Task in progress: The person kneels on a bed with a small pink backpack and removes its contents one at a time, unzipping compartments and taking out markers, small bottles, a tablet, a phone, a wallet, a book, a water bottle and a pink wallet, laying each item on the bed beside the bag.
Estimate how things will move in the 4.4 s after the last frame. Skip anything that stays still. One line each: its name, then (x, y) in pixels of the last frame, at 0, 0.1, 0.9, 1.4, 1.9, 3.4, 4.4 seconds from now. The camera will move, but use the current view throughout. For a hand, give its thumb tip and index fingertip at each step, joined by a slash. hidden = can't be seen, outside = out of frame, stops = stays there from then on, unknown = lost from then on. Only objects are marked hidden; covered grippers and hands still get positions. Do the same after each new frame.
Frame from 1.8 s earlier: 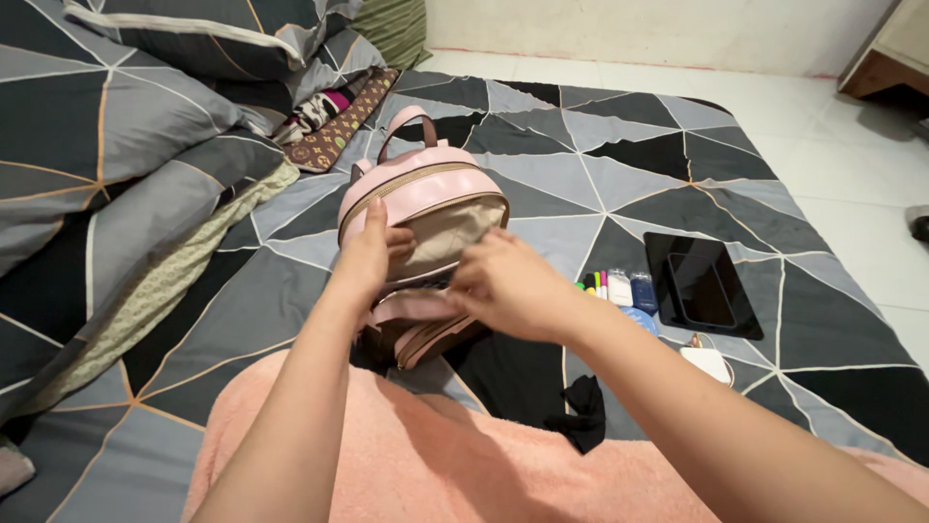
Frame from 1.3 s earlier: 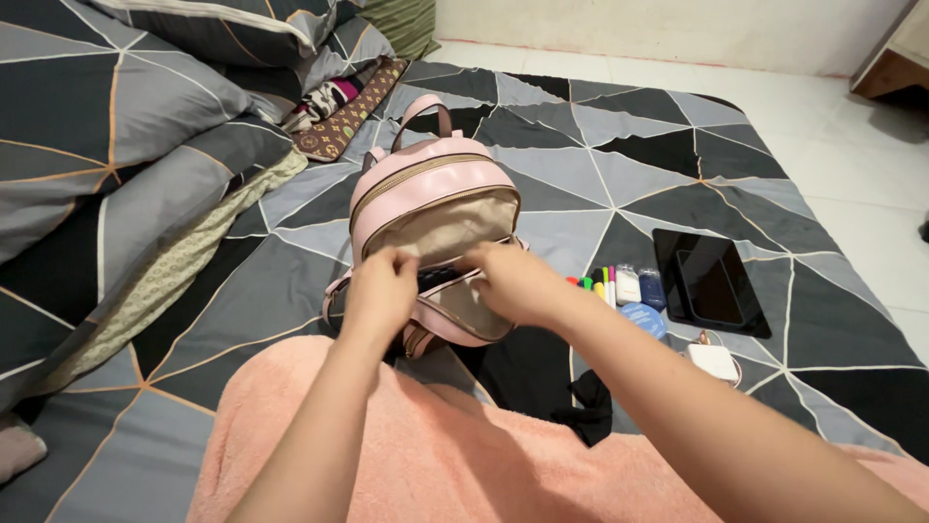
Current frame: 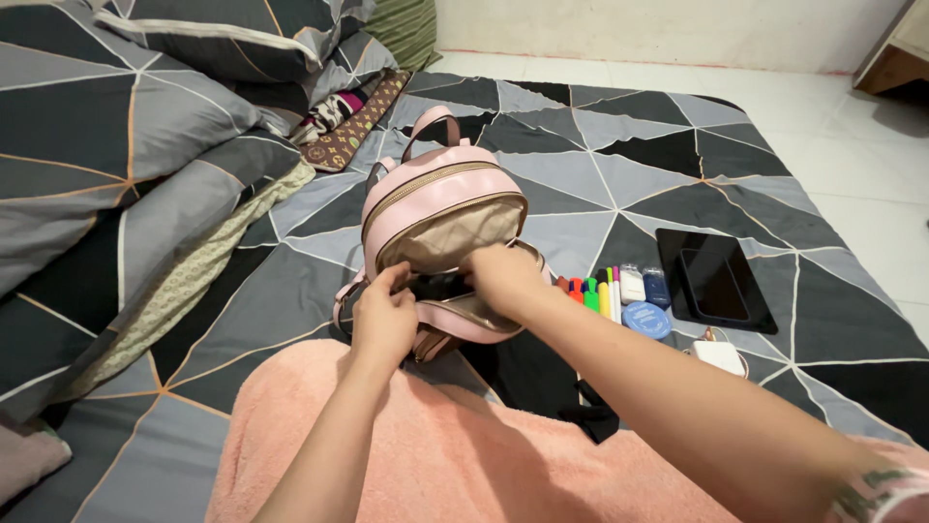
black leather pouch: (440, 286) (448, 272) (601, 222) (612, 251) (615, 296) (562, 230) (552, 240)
left hand: (407, 292)/(403, 264) (408, 286)/(407, 259) (526, 245)/(517, 212) (612, 285)/(584, 278) (615, 298)/(606, 290) (543, 245)/(542, 243) (541, 212)/(535, 182)
right hand: (473, 281)/(466, 276) (481, 264)/(472, 253) (656, 265)/(637, 259) (663, 308)/(646, 302) (655, 361)/(647, 347) (591, 261)/(591, 246) (568, 196)/(553, 171)

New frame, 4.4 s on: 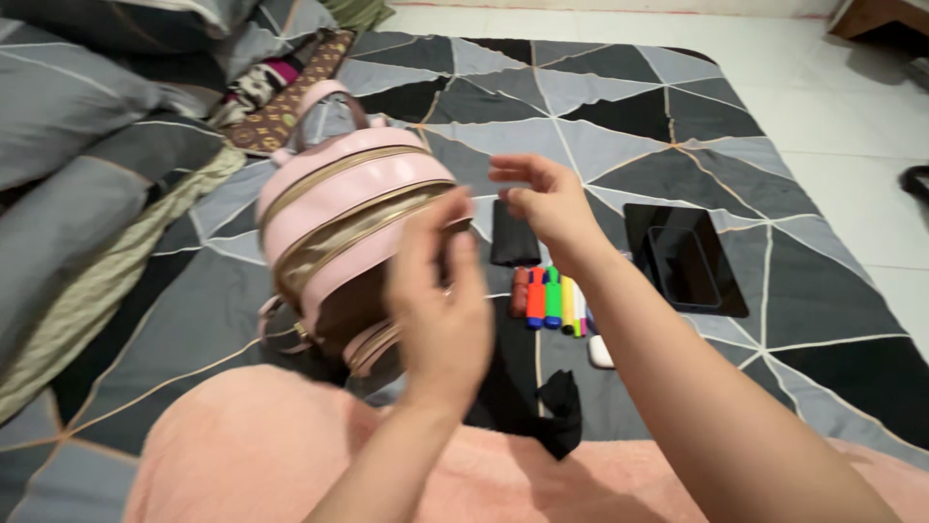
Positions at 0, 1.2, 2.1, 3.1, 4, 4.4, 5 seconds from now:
small pink and brown backpack: (356, 240) (342, 283) (357, 278) (344, 313) (356, 293) (365, 291) (364, 286)
left hand: (463, 239)/(453, 202) (237, 282)/(229, 262) (247, 306)/(264, 321) (237, 221)/(271, 256) (304, 256)/(301, 249) (331, 253)/(323, 245) (322, 251)/(312, 248)
right hand: (513, 199)/(496, 169) (395, 330)/(379, 282) (382, 329)/(371, 281) (271, 278)/(272, 258) (416, 184)/(422, 194) (460, 179)/(462, 189) (484, 195)/(480, 204)

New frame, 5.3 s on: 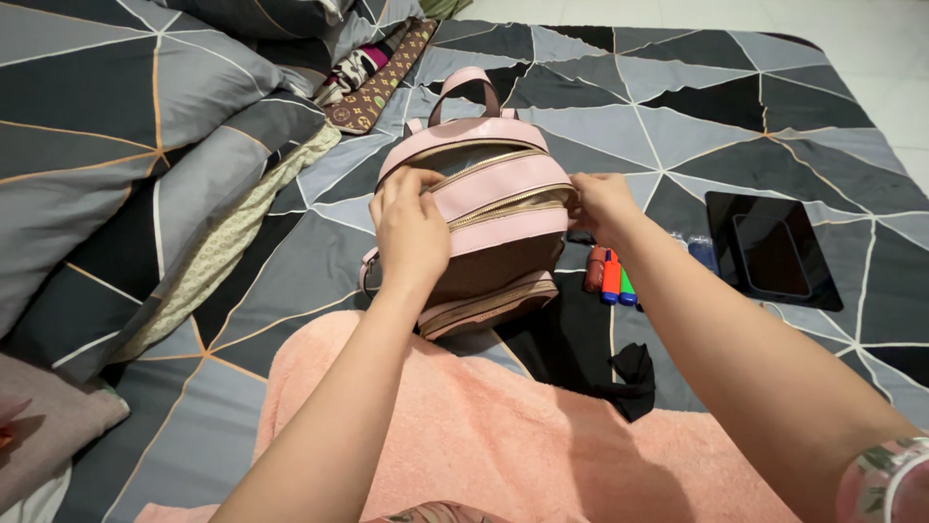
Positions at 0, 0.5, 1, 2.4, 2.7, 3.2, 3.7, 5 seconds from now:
translucent plastic case: (464, 158) (464, 158) (464, 158) (488, 180) (504, 164) (648, 194) (697, 253) (560, 194)
left hand: (431, 198)/(436, 184) (447, 231)/(463, 232) (450, 238)/(467, 240) (466, 183)/(457, 179) (461, 178)/(458, 161) (594, 195)/(563, 157) (670, 229)/(622, 204) (567, 224)/(545, 218)
right hand: (572, 178)/(567, 188) (559, 196)/(560, 198) (515, 246)/(523, 266) (509, 227)/(505, 213) (578, 188)/(590, 149) (728, 217)/(713, 198) (738, 302)/(728, 283) (601, 227)/(605, 210)

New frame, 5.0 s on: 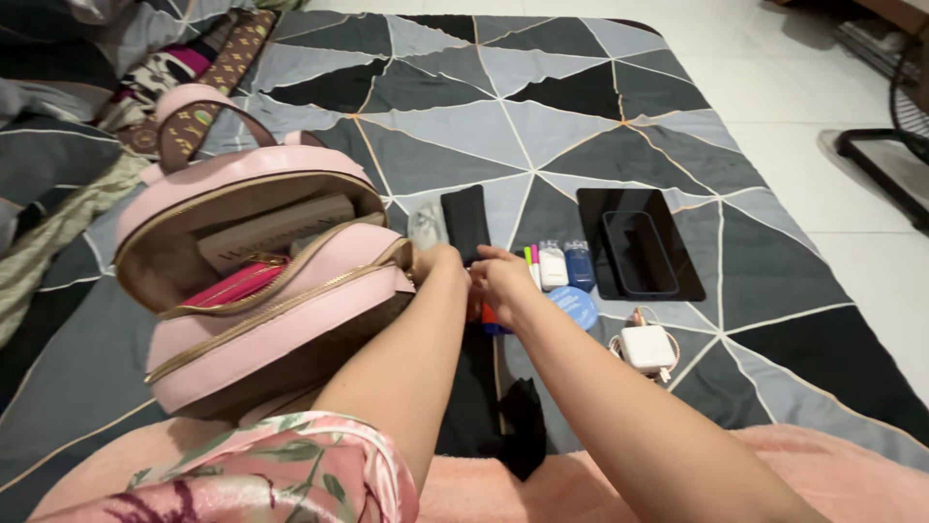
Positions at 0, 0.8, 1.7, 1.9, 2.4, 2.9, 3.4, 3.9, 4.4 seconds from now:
small pink and brown backpack: (269, 276) (269, 276) (268, 306) (268, 317) (273, 316) (263, 302) stops
clear water bottle with orange lid: hidden hidden (266, 352) (267, 363) (283, 316) (290, 294) (346, 242) (442, 217) (564, 233)
left hand: (440, 261)/(417, 254) (480, 258)/(448, 245) (258, 400)/(251, 385) (261, 412)/(260, 403) (254, 393)/(257, 396) (312, 335)/(242, 249) (404, 269)/(320, 149) (469, 269)/(440, 134) (545, 323)/(496, 205)
right hand: (471, 266)/(476, 243) (490, 268)/(482, 250) (307, 350)/(315, 334) (301, 360)/(302, 319) (317, 308)/(325, 278) (322, 261)/(323, 223) (456, 175)/(454, 147) (601, 179)/(585, 155) (701, 153)/(677, 143)

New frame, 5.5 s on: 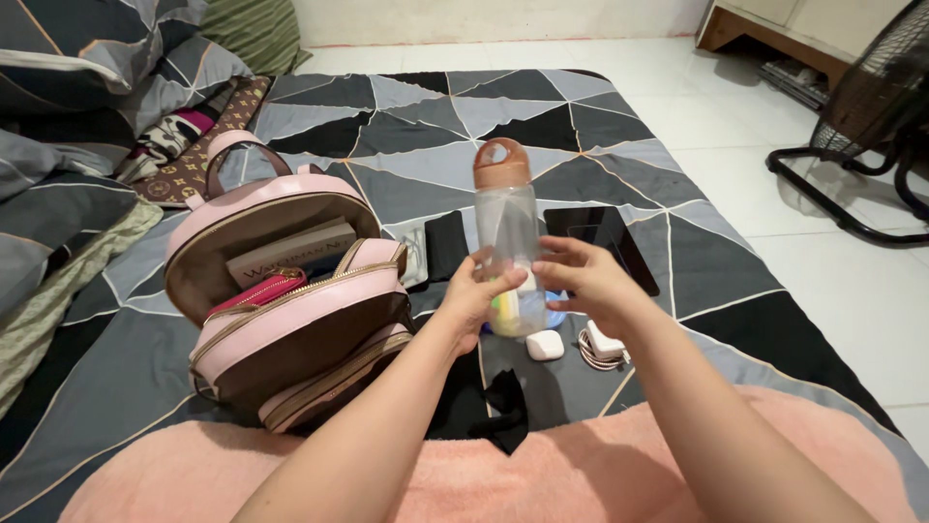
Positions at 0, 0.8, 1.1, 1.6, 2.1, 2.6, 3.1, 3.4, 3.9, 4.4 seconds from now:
clear water bottle with orange lid: (508, 244) (519, 163) (505, 169) (493, 182) (490, 185) (473, 207) stops
left hand: (522, 275)/(493, 251) (525, 209)/(492, 171) (512, 213)/(480, 176) (502, 224)/(469, 195) (500, 224)/(449, 196) (506, 225)/(458, 202) (349, 220)/(340, 183) (276, 275)/(290, 265) (299, 324)/(310, 294) (306, 389)/(280, 282)
right hand: (539, 267)/(538, 243) (539, 205)/(537, 181) (524, 211)/(523, 186) (513, 226)/(512, 203) (513, 225)/(516, 202) (522, 214)/(522, 196) (379, 219)/(359, 195) (324, 270)/(311, 252) (368, 315)/(392, 323) (369, 353)/(389, 354)

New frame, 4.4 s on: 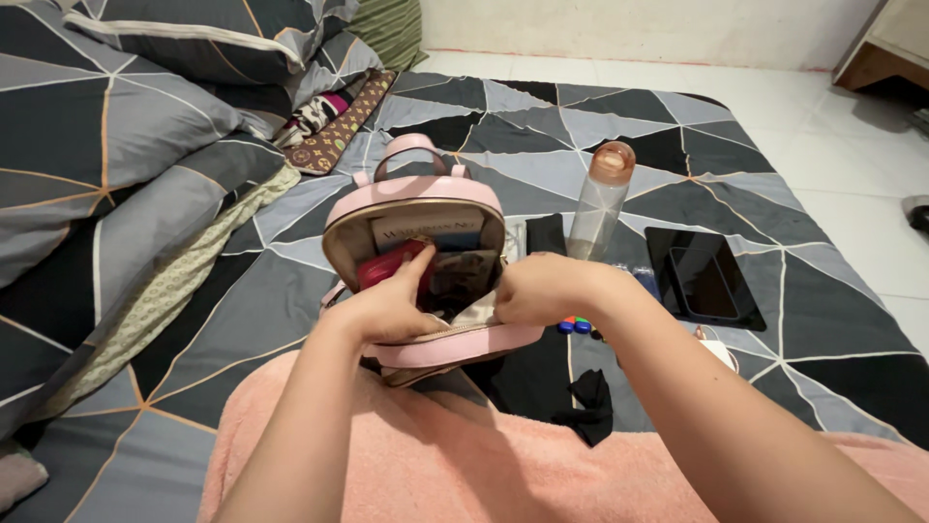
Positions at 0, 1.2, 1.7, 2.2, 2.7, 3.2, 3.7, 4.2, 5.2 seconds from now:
red spray bottle: hidden hidden (414, 265) (474, 170) (580, 181) (657, 220) (649, 259) (664, 241) (640, 201)
left hand: (443, 337)/(427, 245) (423, 269)/(427, 219) (406, 243)/(407, 217) (471, 181)/(449, 143) (600, 214)/(597, 146) (640, 258)/(651, 194) (648, 293)/(628, 261) (662, 267)/(649, 233) (631, 228)/(629, 192)
right hand: (505, 315)/(518, 320) (428, 324)/(413, 315) (409, 301)/(404, 274) (491, 160)/(488, 154) (652, 158)/(637, 157) (738, 197)/(715, 195) (657, 231)/(658, 211) (667, 260)/(669, 230) (632, 221)/(642, 199)

